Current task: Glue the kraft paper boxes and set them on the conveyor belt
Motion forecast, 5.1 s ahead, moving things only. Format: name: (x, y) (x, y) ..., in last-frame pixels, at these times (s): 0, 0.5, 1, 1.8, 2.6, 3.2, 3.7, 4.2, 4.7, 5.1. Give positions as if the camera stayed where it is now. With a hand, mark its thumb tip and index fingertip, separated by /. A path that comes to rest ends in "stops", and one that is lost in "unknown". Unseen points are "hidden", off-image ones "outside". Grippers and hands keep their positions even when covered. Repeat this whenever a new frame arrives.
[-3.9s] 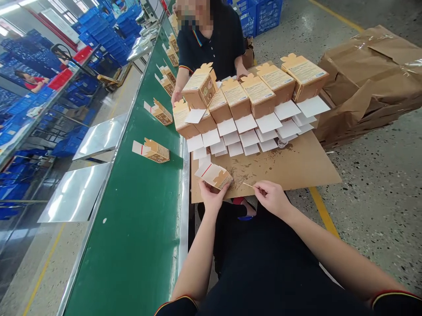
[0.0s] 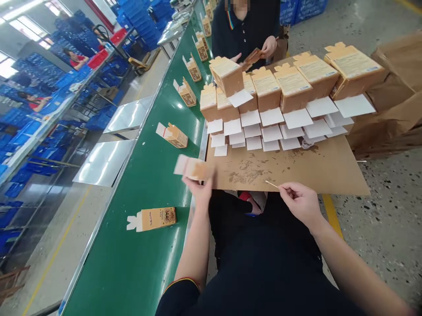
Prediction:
thin glue swab: (273, 185) (279, 182) (278, 179) (320, 153) (303, 151) (251, 185) (272, 188) (270, 194) (281, 184) (283, 182)
kraft paper box: (196, 169) (189, 85) stops
kraft paper box: (228, 75) (228, 75) (228, 75) (208, 139) (225, 168) (229, 168) (238, 170) (209, 171) (175, 126) (175, 126)
left hand: (211, 174)/(190, 171) (183, 173)/(152, 175) (212, 75)/(199, 54) (203, 162)/(193, 143) (237, 178)/(221, 164) (241, 176)/(221, 165) (245, 183)/(226, 173) (224, 177)/(201, 173) (161, 183)/(129, 191) (212, 101)/(197, 73)
right hand: (277, 187)/(279, 195) (284, 184)/(286, 192) (283, 182)/(284, 190) (324, 159)/(324, 167) (303, 156)/(305, 165) (256, 187)/(257, 196) (277, 191)/(279, 201) (276, 196)/(276, 204) (285, 186)/(286, 195) (288, 184)/(288, 192)

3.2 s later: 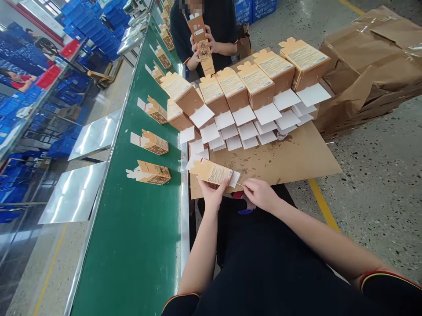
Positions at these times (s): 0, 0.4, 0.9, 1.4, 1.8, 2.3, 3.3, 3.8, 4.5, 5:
thin glue swab: (240, 184) (260, 184) (259, 190) (267, 177) (268, 176) (301, 152) (260, 165) (241, 183) (265, 182) (269, 178)
kraft paper box: (214, 173) (223, 173) (193, 181) (146, 142) stops
kraft paper box: (182, 93) (182, 93) (182, 93) (182, 93) (182, 93) (144, 134) (208, 171) (215, 171) (226, 173) (151, 208)
left hand: (228, 178)/(207, 171) (235, 183)/(214, 177) (212, 182)/(187, 183) (146, 203)/(109, 221) (182, 109)/(159, 82) (159, 152)/(127, 132) (220, 179)/(201, 169) (225, 177)/(206, 171) (236, 182)/(222, 173) (176, 200)/(157, 205)
right hand: (245, 185)/(248, 194) (265, 185)/(269, 195) (264, 190)/(266, 198) (271, 179)/(274, 187) (273, 177)/(275, 184) (309, 157)/(307, 163) (268, 167)/(267, 174) (244, 184)/(247, 192) (269, 183)/(272, 192) (273, 179)/(276, 185)

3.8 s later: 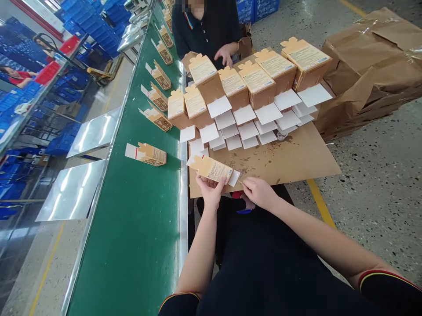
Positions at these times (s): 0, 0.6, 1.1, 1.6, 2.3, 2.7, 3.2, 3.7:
thin glue swab: (240, 183) (264, 183) (268, 178) (272, 171) (292, 147) (284, 131) (245, 175) (237, 187)
kraft paper box: (214, 170) (225, 173) (142, 211) (133, 139) stops
kraft paper box: hidden (178, 93) (178, 93) (178, 93) (209, 172) (207, 177) (208, 170) (213, 174)
left hand: (224, 177)/(205, 171) (234, 182)/(221, 173) (175, 200)/(155, 204) (151, 215)/(119, 224) (212, 181)/(200, 164) (210, 179)/(209, 169) (216, 174)/(205, 168) (224, 179)/(206, 171)
right hand: (242, 184)/(246, 192) (268, 183)/(270, 192) (272, 180)/(274, 186) (275, 173)/(278, 178) (297, 150)/(296, 157) (285, 136)/(285, 143) (252, 176)/(250, 182) (243, 190)/(244, 198)

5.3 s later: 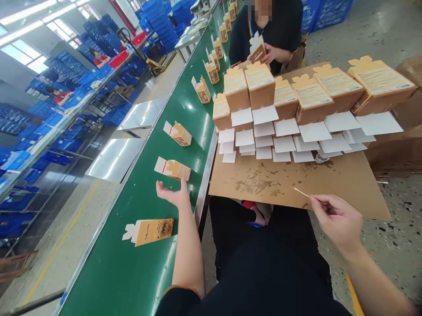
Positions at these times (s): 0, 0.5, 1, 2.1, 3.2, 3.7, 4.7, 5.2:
thin glue swab: (302, 193) (300, 198) (333, 162) (263, 190) (289, 202) (282, 193) (307, 195) (336, 164)
kraft paper box: (222, 112) hidden hidden (235, 174) (234, 181) (169, 196) (192, 157) (192, 157)
kraft paper box: (236, 88) (236, 88) (236, 88) (236, 88) (236, 88) (236, 88) (236, 88) (200, 111)
right hand: (309, 197)/(308, 203) (311, 200)/(307, 203) (340, 165)/(335, 165) (265, 192)/(264, 199) (300, 205)/(299, 213) (290, 195)/(292, 200) (321, 199)/(318, 203) (344, 167)/(341, 175)

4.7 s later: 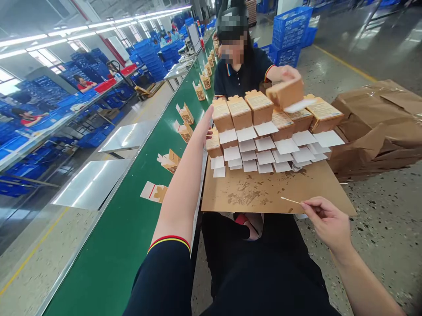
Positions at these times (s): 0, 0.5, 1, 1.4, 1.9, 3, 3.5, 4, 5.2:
thin glue swab: (291, 201) (309, 172) (300, 168) (254, 202) (246, 210) (280, 206) (287, 200) (298, 203) (266, 206)
kraft paper box: (222, 114) (196, 134) (216, 196) (222, 186) (227, 188) (163, 203) (194, 147) stops
kraft paper box: (214, 142) (214, 142) (214, 142) (214, 142) (214, 142) (214, 142) (214, 142) hidden (232, 193)
left hand: (213, 107)/(212, 116) (191, 145)/(196, 134) (222, 209)/(213, 193) (231, 196)/(218, 187) (235, 199)/(219, 189) (182, 203)/(156, 206) (182, 173)/(177, 171) unknown
right hand: (302, 202)/(301, 208) (315, 174)/(314, 180) (304, 168)/(302, 173) (261, 203)/(260, 209) (251, 212)/(251, 219) (286, 208)/(287, 214) (295, 203)/(297, 208) (307, 209)/(307, 214) (272, 208)/(274, 217)

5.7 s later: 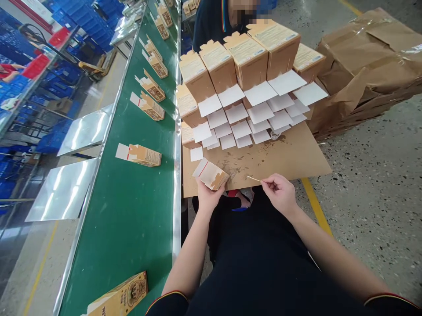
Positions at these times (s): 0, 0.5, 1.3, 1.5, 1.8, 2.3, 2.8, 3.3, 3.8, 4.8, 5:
thin glue swab: (255, 179) (250, 181) (253, 179) (257, 178) (269, 174) (281, 135) (282, 135) (222, 177) (226, 180) (248, 181) (251, 174)
kraft paper box: (212, 175) (197, 173) (152, 186) (138, 193) (145, 161) stops
kraft paper box: (188, 134) (188, 134) (188, 134) (188, 134) (188, 134) (188, 130) (188, 162) (197, 164) (201, 165) (166, 184) (140, 212)
left hand: (225, 183)/(205, 173) (212, 176)/(196, 167) (177, 184)/(154, 182) (161, 185)/(136, 190) (156, 192)/(131, 198) (194, 134)/(192, 137) (201, 169)/(190, 161) (211, 172)/(194, 162) (213, 174)/(199, 164) (185, 183)/(166, 181) (159, 206)/(134, 216)
right hand: (260, 180)/(263, 188) (256, 181)/(259, 188) (258, 180)/(262, 184) (262, 178)/(265, 183) (275, 175)/(277, 181) (286, 136)/(283, 140) (285, 138)/(286, 143) (226, 177)/(227, 183) (231, 182)/(232, 189) (256, 182)/(257, 189) (258, 176)/(262, 182)

